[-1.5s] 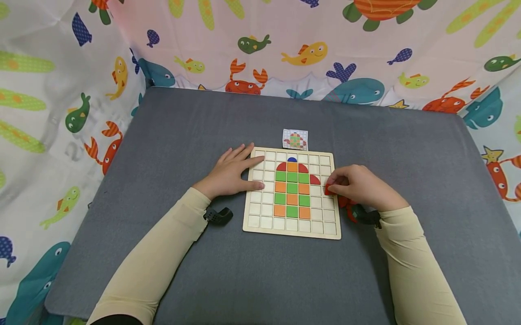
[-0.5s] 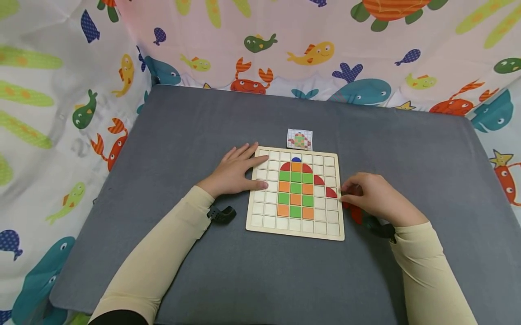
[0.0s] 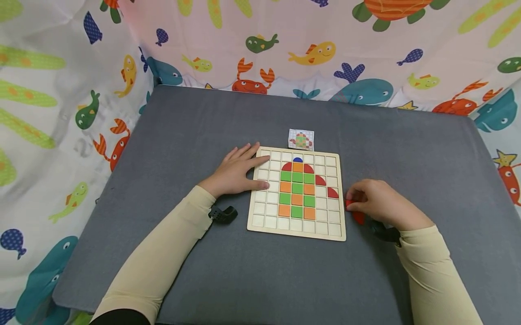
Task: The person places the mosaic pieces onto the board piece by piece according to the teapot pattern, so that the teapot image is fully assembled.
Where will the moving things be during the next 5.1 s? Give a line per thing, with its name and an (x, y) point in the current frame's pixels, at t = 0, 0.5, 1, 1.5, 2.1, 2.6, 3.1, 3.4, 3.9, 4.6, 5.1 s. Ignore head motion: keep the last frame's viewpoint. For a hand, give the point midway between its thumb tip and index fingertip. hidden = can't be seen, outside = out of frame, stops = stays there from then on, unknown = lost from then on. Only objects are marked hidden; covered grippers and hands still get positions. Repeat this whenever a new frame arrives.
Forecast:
red quarter-circle mosaic piece: (348, 203) (335, 204) stops
red quarter-circle mosaic piece: hidden hidden hidden hidden hidden (358, 194) (357, 193) (355, 191) (355, 185) (320, 215) (319, 219)
right hand: (347, 206) (337, 204) (331, 203) (332, 204) (344, 199) (360, 200) (356, 192) (352, 191) (352, 188) (322, 217) (319, 223)

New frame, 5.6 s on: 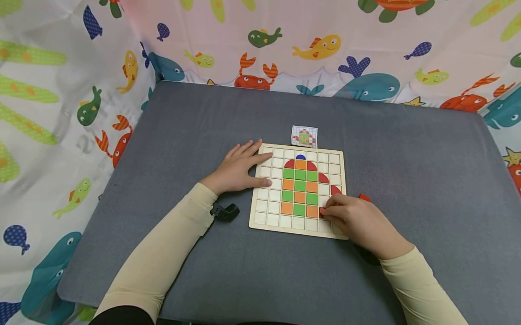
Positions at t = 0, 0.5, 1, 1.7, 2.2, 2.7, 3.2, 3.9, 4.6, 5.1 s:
red quarter-circle mosaic piece: (365, 198) (365, 198) (363, 198) (357, 193) (322, 179) (295, 180) (282, 184) (275, 192) stops
right hand: (325, 218) (327, 215) (361, 200) (351, 195) (323, 182) (296, 183) (284, 185) (277, 195) stops

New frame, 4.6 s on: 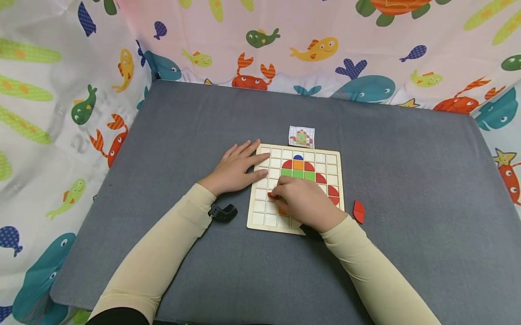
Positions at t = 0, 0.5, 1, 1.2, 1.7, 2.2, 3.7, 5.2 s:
red quarter-circle mosaic piece: (358, 207) (358, 207) (358, 207) (358, 207) (356, 203) (354, 200) (351, 198) (272, 182)
right hand: (274, 199) (275, 198) (276, 196) (285, 190) (319, 188) (346, 201) (348, 202) (274, 184)

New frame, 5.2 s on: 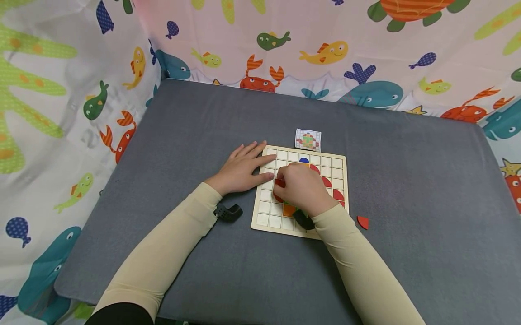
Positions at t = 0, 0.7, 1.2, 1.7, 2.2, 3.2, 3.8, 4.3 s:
red quarter-circle mosaic piece: (363, 222) (363, 222) (363, 222) (363, 222) (363, 222) (360, 210) (313, 190) (283, 180)
right hand: (280, 186) (278, 183) (287, 183) (322, 191) (349, 204) (354, 210) (309, 194) (278, 184)

